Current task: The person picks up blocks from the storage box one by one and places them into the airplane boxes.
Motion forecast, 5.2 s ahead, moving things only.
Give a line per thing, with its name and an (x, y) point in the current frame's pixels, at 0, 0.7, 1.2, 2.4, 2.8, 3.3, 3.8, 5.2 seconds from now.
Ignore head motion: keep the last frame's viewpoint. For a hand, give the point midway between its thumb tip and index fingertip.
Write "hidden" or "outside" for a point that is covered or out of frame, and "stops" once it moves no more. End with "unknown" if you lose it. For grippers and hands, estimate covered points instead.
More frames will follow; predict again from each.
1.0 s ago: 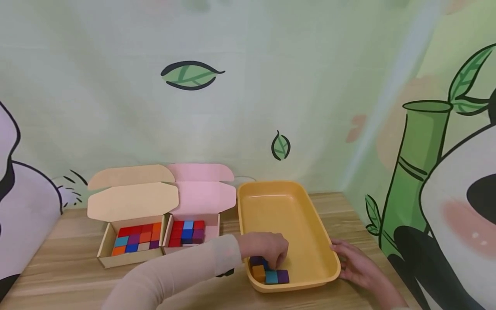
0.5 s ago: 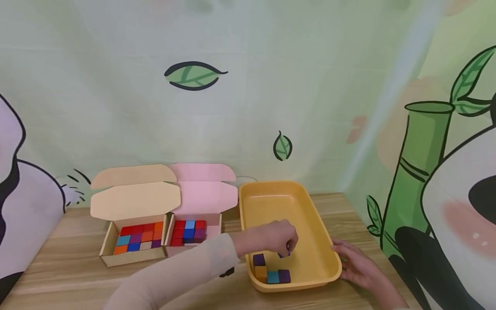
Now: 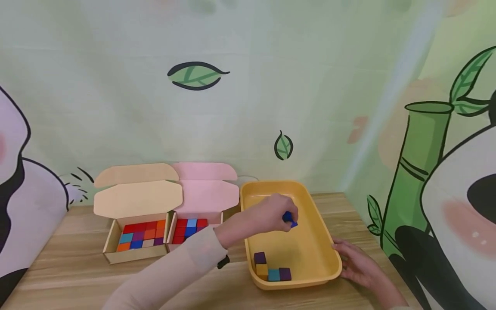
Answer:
dark blue block: (289, 220) (247, 207) (193, 227) (189, 239) stops
purple block: (285, 274) (285, 274) (285, 274) (285, 274) (285, 274) (292, 274) (307, 256) (203, 224)
left hand: (287, 220) (248, 207) (197, 228) unknown

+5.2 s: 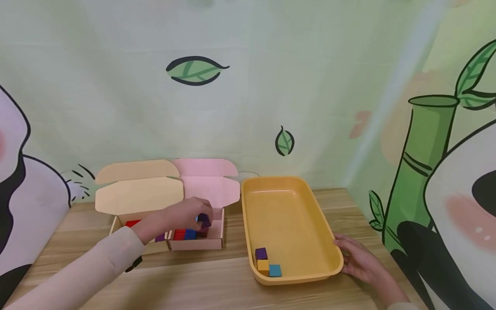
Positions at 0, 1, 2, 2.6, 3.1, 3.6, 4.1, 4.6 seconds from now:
purple block: (204, 220) (204, 231) stops
purple block: (261, 253) (261, 253) (261, 253) (261, 253) (263, 253) (287, 234) (260, 215) (210, 214)
left hand: (207, 220) (207, 231) (221, 227) (261, 249) (259, 249) (281, 233) (259, 214) (214, 214)

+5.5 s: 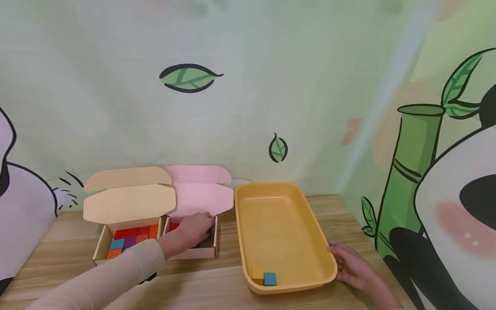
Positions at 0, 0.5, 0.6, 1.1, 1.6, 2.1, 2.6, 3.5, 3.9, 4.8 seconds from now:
teal block: (270, 279) (270, 279) (270, 279) (270, 279) (273, 271) (286, 258) (290, 217) (204, 220) (206, 231) (206, 235)
left hand: (211, 222) (210, 221) (212, 220) (269, 269) (266, 263) (280, 252) (288, 216) (209, 219) (209, 228) (209, 230)

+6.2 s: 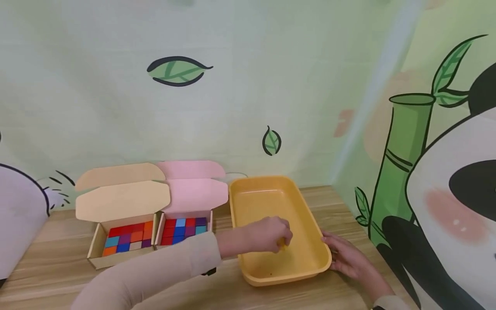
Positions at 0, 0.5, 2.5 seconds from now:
yellow block: (282, 244) (276, 227) (200, 239)
left hand: (275, 239) (270, 222) (194, 221)

